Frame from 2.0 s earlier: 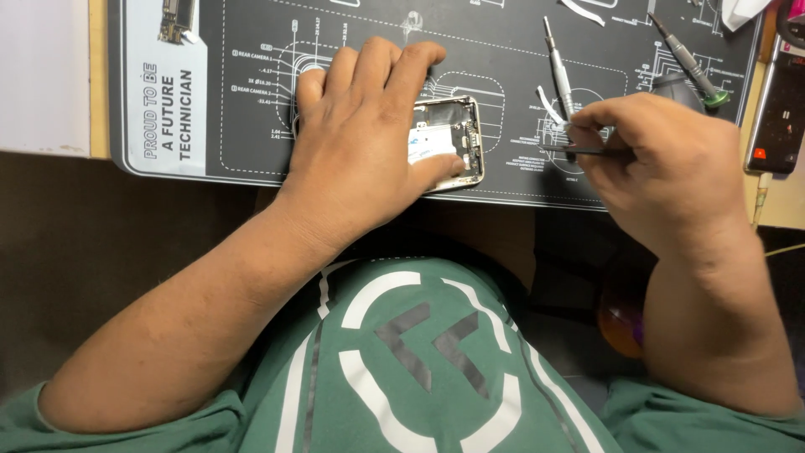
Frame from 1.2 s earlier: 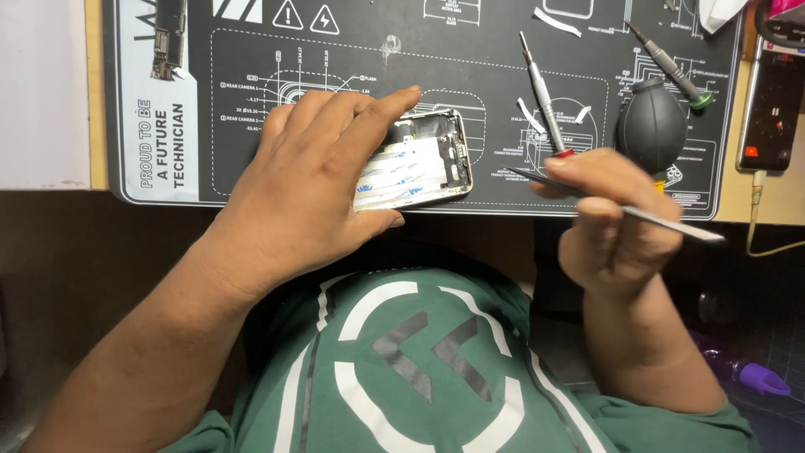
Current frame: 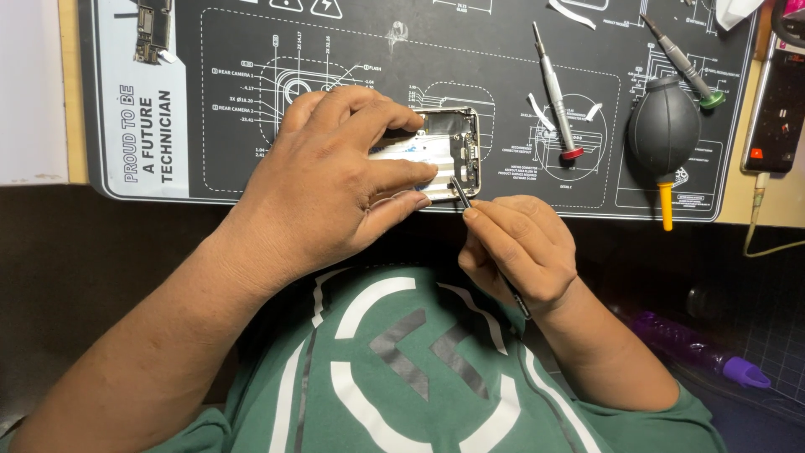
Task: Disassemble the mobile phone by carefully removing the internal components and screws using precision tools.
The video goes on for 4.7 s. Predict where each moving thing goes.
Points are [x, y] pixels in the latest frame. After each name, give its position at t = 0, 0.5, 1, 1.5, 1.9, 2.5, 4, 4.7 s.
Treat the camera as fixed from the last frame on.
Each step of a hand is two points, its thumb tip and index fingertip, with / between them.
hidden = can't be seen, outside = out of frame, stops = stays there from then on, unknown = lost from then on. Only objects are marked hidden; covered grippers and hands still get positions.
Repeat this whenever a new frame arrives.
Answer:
black tweezers: [492, 247] [487, 243] [487, 247] [485, 242] [533, 229] [487, 247] [473, 241] [544, 262]
right hand: [469, 237]/[469, 216] [479, 225]/[464, 210] [485, 223]/[462, 213] [472, 230]/[463, 206] [504, 207]/[490, 191] [483, 221]/[470, 210] [465, 214]/[459, 205] [530, 222]/[508, 201]

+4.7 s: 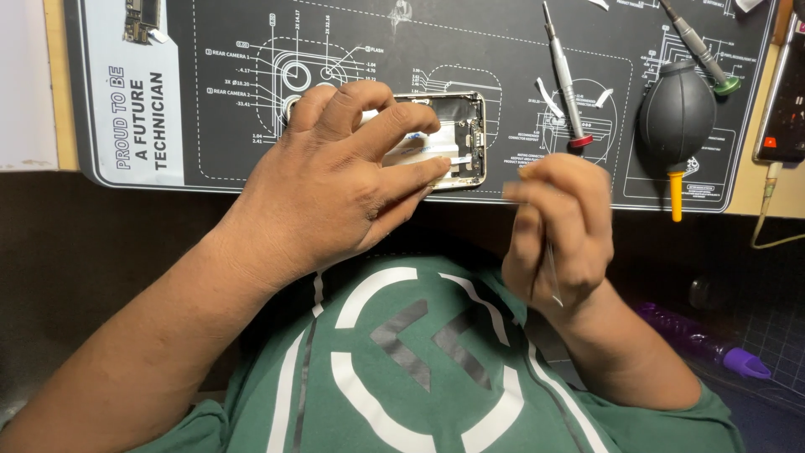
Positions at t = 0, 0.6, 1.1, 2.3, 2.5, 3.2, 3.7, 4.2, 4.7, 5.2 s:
black tweezers: [548, 252] [480, 194] [490, 183] [473, 203] [472, 199] [463, 212] [620, 112] [747, 163] [525, 207] [521, 204]
left hand: [429, 188]/[441, 168] [424, 192]/[445, 155] [433, 192]/[446, 165] [422, 196]/[434, 161] [424, 196]/[431, 166] [414, 189]/[412, 177] [430, 185]/[466, 138] [417, 197]/[425, 67] [420, 176]/[435, 138] [422, 175]/[436, 137]
right hand: [534, 210]/[512, 189] [485, 163]/[467, 156] [472, 178]/[483, 165] [490, 150]/[500, 177] [493, 151]/[497, 171] [479, 155]/[487, 170] [618, 76]/[608, 75] [740, 156]/[650, 82] [500, 183]/[495, 165] [496, 180]/[487, 162]

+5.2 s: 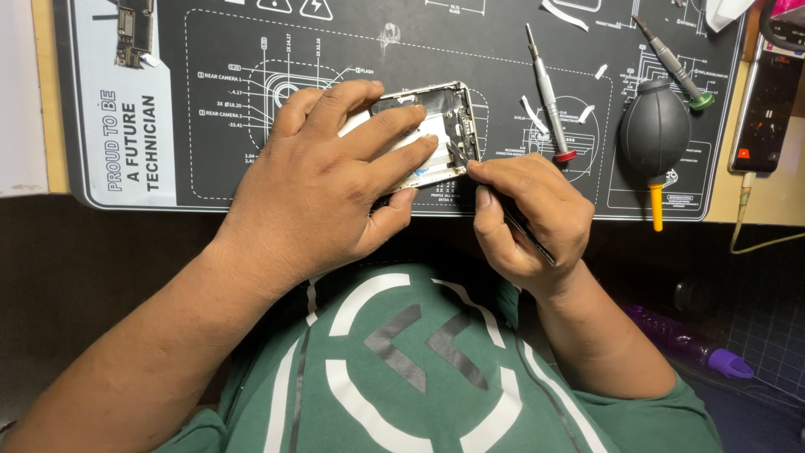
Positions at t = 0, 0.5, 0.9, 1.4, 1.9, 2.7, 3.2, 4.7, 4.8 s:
black tweezers: [509, 211] [505, 208] [487, 211] [467, 211] [498, 195] [450, 175] [444, 169] [624, 132] [632, 152]
right hand: [485, 188]/[476, 170] [487, 189]/[478, 173] [477, 180]/[464, 176] [458, 186]/[449, 175] [494, 190]/[487, 167] [465, 122]/[479, 150] [456, 130]/[474, 143] [604, 113]/[589, 86] [600, 114]/[593, 96]

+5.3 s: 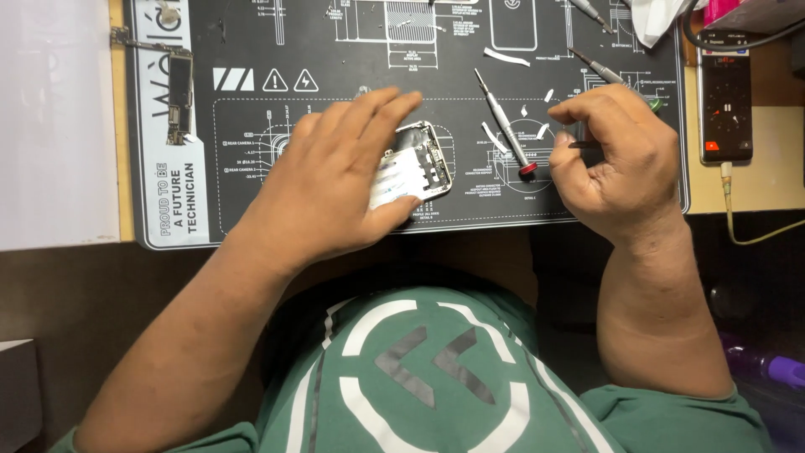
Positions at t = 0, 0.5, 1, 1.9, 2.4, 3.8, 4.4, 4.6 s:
open phone housing: [367, 176] [351, 152] [350, 148] [352, 160] [361, 172] [353, 162] [371, 163] [369, 163]
black tweezers: [587, 145] [612, 91] [484, 81] [483, 72] [498, 51] outside [494, 30] [480, 75]
black air blower with orange nozzle: hidden [590, 140] [601, 115] [616, 83] [624, 79] stops
left hand: [417, 203]/[414, 99] [364, 193]/[338, 62] [362, 185]/[325, 81] [309, 145]/[315, 91] [317, 148]/[326, 103] [322, 138]/[322, 107] [333, 140]/[326, 90] [336, 145]/[317, 86]
right hand: [570, 135]/[556, 119] [601, 64]/[586, 27] [479, 79]/[456, 58] [487, 68]/[465, 53] [504, 56]/[491, 24] outside [463, 19]/[453, 16] [429, 67]/[430, 67]

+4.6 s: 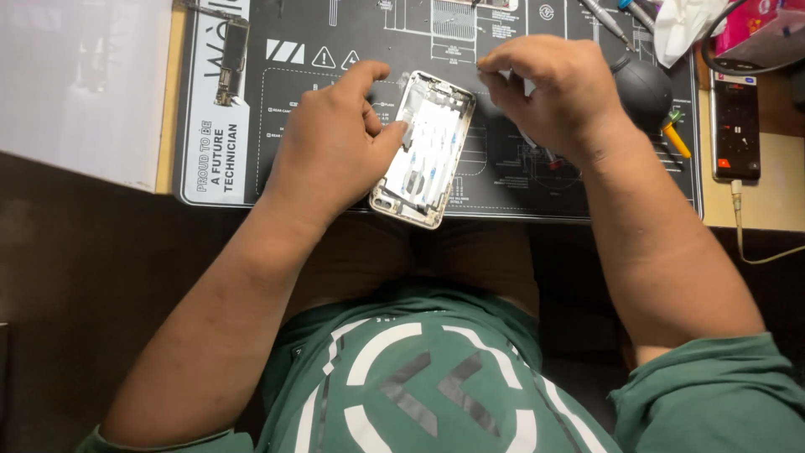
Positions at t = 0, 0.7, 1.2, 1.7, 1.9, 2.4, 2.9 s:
open phone housing: [424, 148] [449, 173] [459, 176] [463, 177] [463, 177] [468, 171] [461, 174]
black tweezers: [523, 83] [579, 74] stops
left hand: [398, 129]/[388, 77] [456, 100]/[458, 98] [457, 101]/[456, 113] [472, 106]/[464, 113] [479, 108]/[459, 112] [464, 115]/[455, 122] [453, 124]/[457, 136]
right hand: [483, 71]/[485, 71] [500, 111]/[496, 102] [508, 126]/[509, 120] [512, 125]/[509, 121] [506, 129]/[505, 124] [518, 126]/[507, 122] [504, 117]/[491, 115]

